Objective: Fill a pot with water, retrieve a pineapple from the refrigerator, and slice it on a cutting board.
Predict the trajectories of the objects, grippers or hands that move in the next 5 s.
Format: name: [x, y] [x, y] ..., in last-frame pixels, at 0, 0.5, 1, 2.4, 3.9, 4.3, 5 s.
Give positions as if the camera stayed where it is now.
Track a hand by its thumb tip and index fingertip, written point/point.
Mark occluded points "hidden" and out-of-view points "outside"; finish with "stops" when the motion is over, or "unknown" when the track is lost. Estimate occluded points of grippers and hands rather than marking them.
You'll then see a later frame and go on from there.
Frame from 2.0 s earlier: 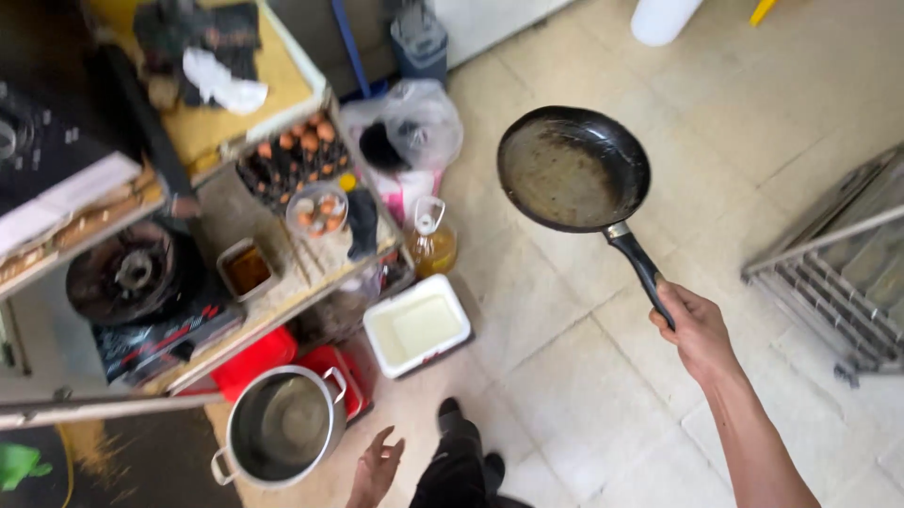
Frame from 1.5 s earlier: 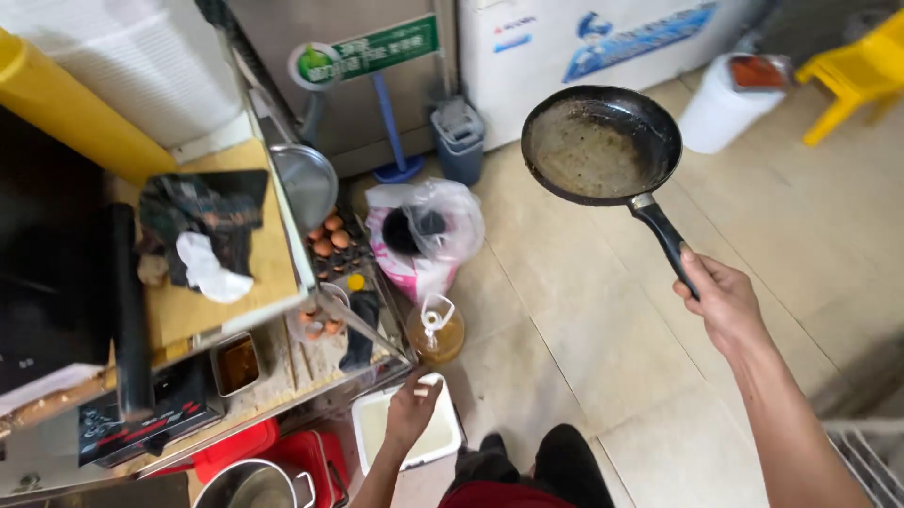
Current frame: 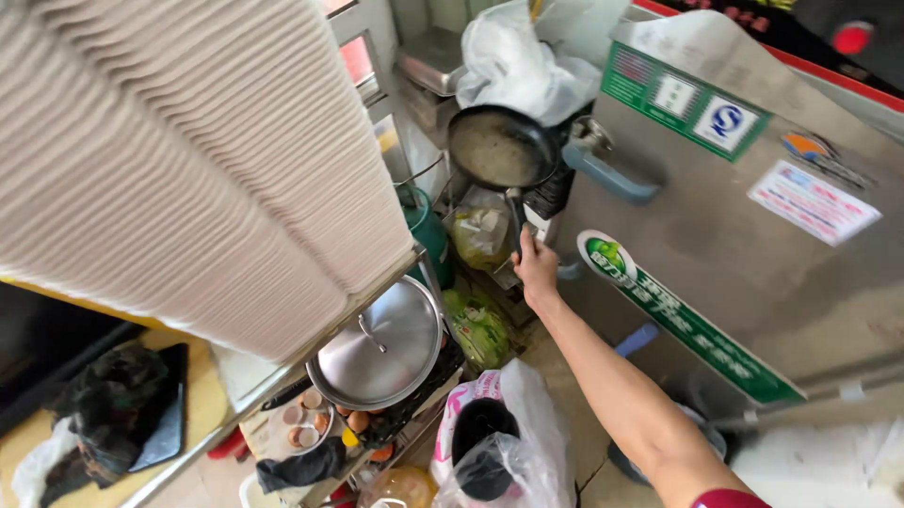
black frying pan: [501, 148] [550, 92] hidden hidden hidden hidden hidden
right hand: [522, 229]/[513, 246] [531, 155]/[535, 162] [498, 243]/[504, 242] outside outside [97, 452]/[114, 455] [223, 460]/[227, 457]

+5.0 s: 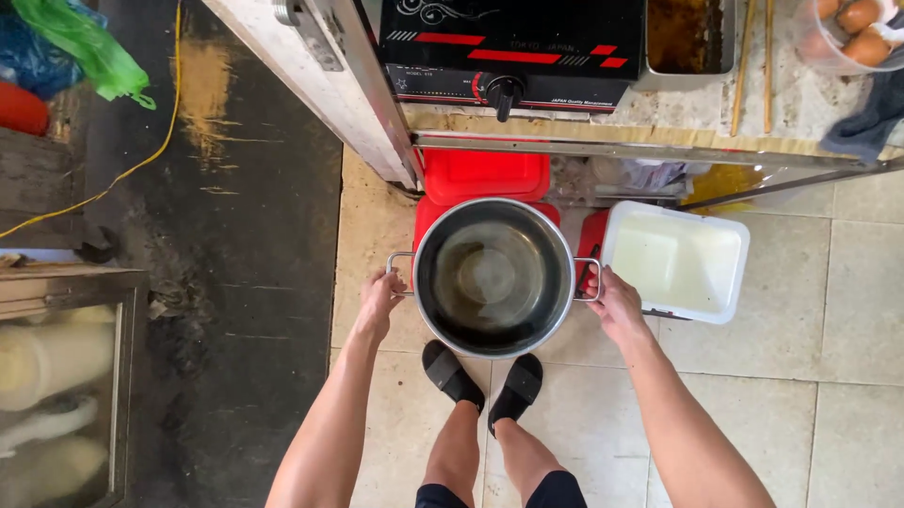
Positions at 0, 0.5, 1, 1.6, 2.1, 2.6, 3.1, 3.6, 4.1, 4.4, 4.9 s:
steel two-handled pot: [493, 277] [495, 276] [511, 299] [688, 233] outside outside outside outside outside outside outside
left hand: [395, 276]/[398, 270] [398, 273]/[398, 266] [385, 311]/[393, 295] [319, 328]/[394, 238] outside outside outside outside outside outside outside
right hand: [605, 269]/[592, 269] [605, 269]/[591, 271] [644, 282]/[628, 278] outside outside outside outside outside unknown

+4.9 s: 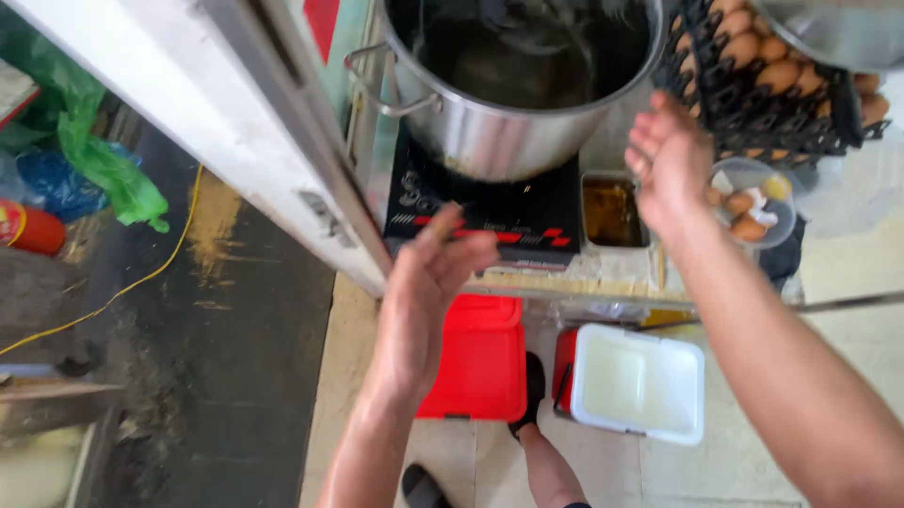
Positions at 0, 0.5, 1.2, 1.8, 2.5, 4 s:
left hand: [417, 239]/[437, 212] outside unknown
right hand: [664, 106]/[652, 98] [413, 483]/[404, 437] unknown

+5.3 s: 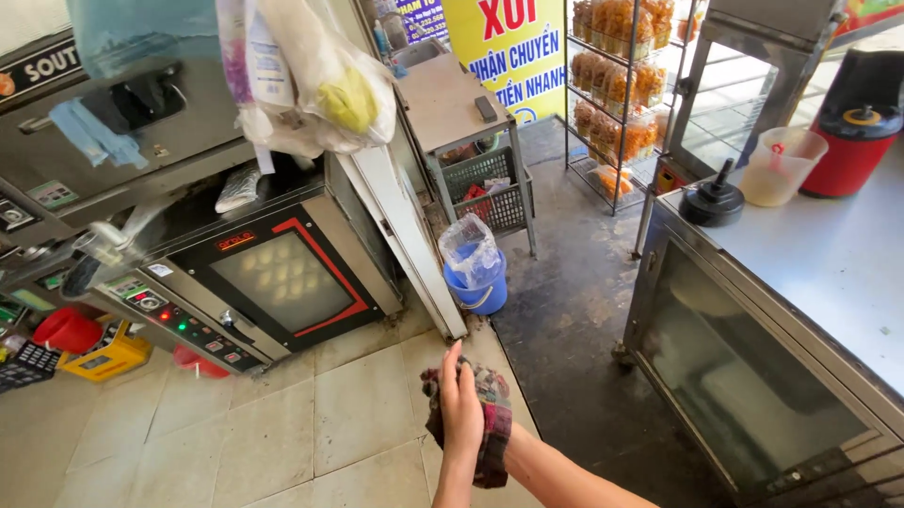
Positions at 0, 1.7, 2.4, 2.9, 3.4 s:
left hand: [463, 365]/[456, 344] [375, 450]/[386, 434] outside outside outside
right hand: [479, 380]/[466, 364] [639, 302]/[642, 285] outside outside outside

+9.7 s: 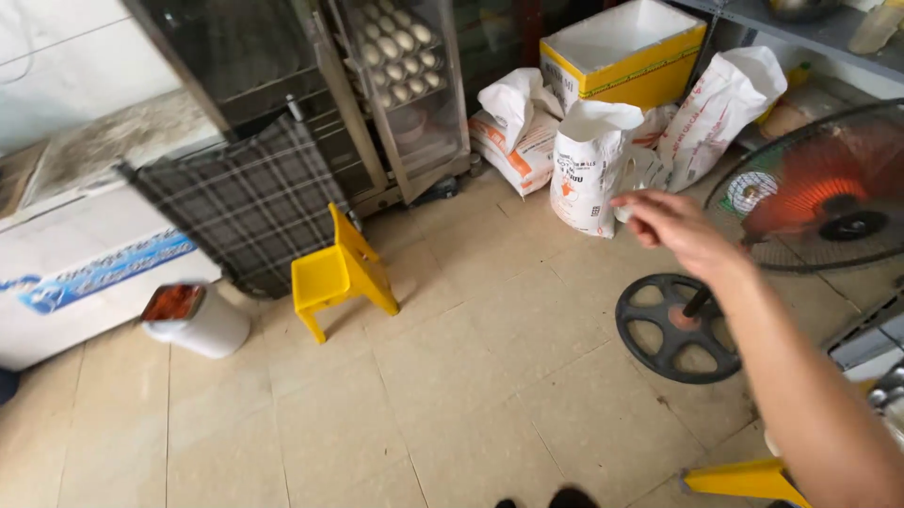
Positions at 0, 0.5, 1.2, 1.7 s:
right hand: [635, 199]/[617, 207] outside outside outside

